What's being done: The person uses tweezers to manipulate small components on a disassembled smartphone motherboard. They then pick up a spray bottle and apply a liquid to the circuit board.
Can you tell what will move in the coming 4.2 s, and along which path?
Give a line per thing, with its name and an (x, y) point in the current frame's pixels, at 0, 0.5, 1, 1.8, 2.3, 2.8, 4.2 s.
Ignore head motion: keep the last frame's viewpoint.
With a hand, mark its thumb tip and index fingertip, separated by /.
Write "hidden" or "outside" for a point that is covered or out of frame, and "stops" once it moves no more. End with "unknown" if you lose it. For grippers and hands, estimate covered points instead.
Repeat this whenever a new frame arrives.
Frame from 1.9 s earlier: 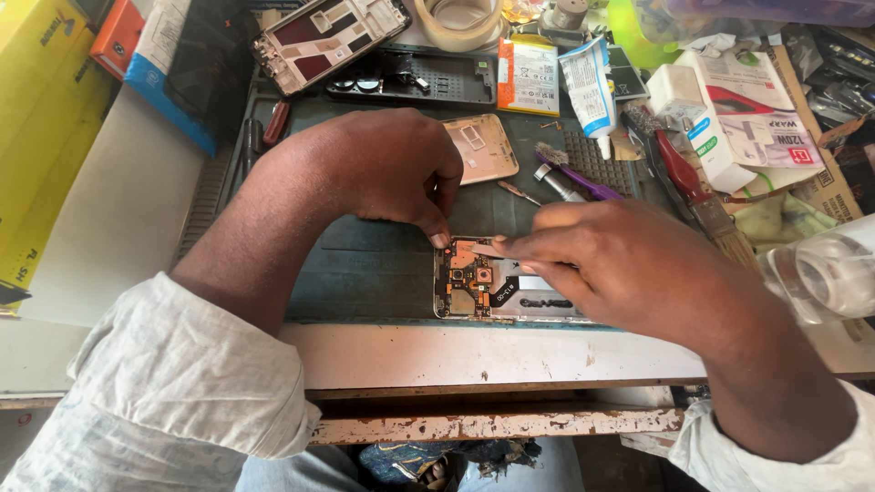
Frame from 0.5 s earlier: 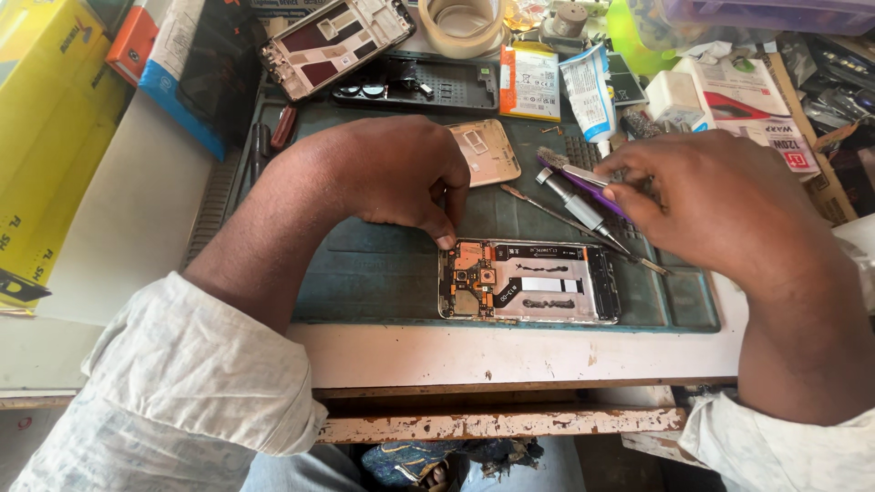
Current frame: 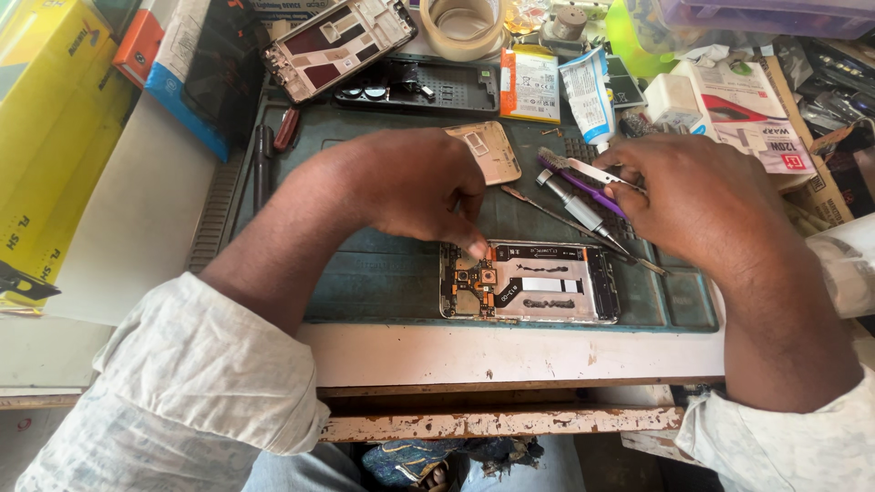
metal tweezers: (599, 175) (590, 175) (621, 197) stops
left hand: (478, 258)/(450, 229) (482, 201)/(469, 194) (475, 207)/(474, 195) (472, 219)/(470, 203) stops

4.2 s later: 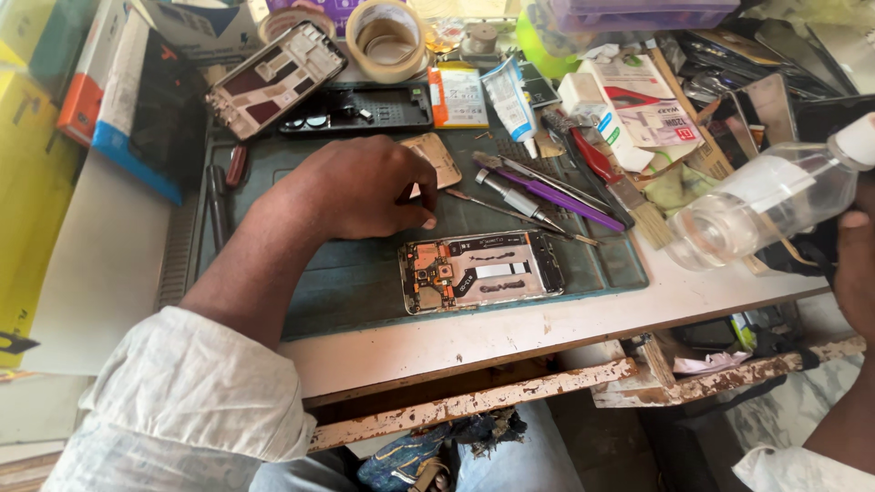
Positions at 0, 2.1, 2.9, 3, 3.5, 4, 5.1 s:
right hand: (857, 224)/(841, 230) (798, 233)/(778, 214) (817, 250)/(796, 235) (819, 247)/(800, 239) (856, 231)/(815, 203) (820, 243)/(792, 228) (822, 255)/(796, 227)

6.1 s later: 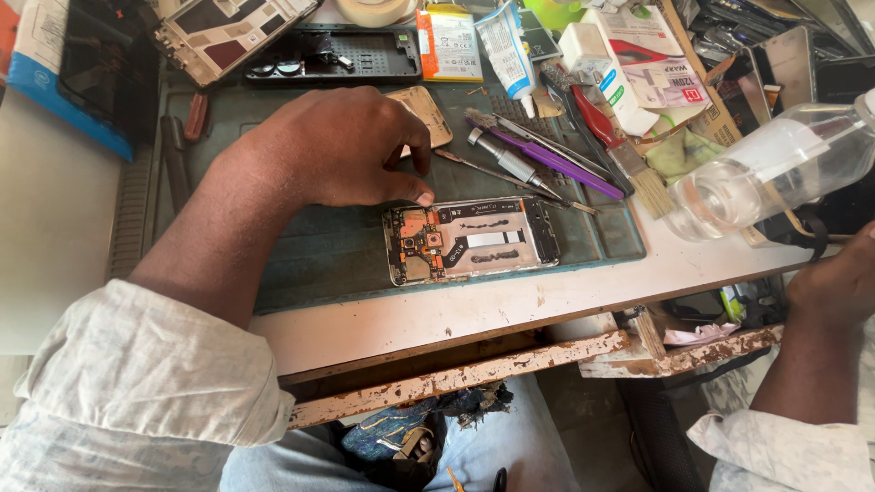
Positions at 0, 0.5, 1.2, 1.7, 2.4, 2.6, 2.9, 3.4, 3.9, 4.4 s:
clear spray bottle: (775, 168) (775, 168) (775, 168) (779, 163) (770, 149) (751, 141) stops
right hand: (873, 220)/(829, 191) outside/(843, 187) outside (744, 209)/(845, 155) (709, 227)/outside (700, 217)/(863, 138) (799, 203)/outside (864, 234)/(836, 221) outside/(873, 186) (872, 200)/outside

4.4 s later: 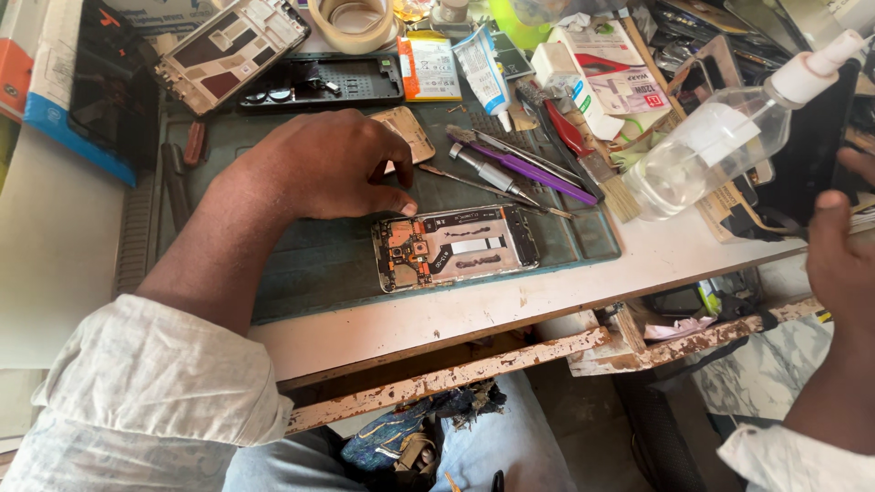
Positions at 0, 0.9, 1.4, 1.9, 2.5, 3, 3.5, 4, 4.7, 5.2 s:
right hand: (829, 191)/(848, 163) (828, 171)/(848, 140) (856, 217)/(829, 203) (826, 182)/(845, 149) (829, 179)/(842, 152) (845, 187)/(843, 169) (843, 227)/(801, 208) (843, 228)/(806, 201) (839, 223)/(799, 204) (863, 143)/(873, 119)

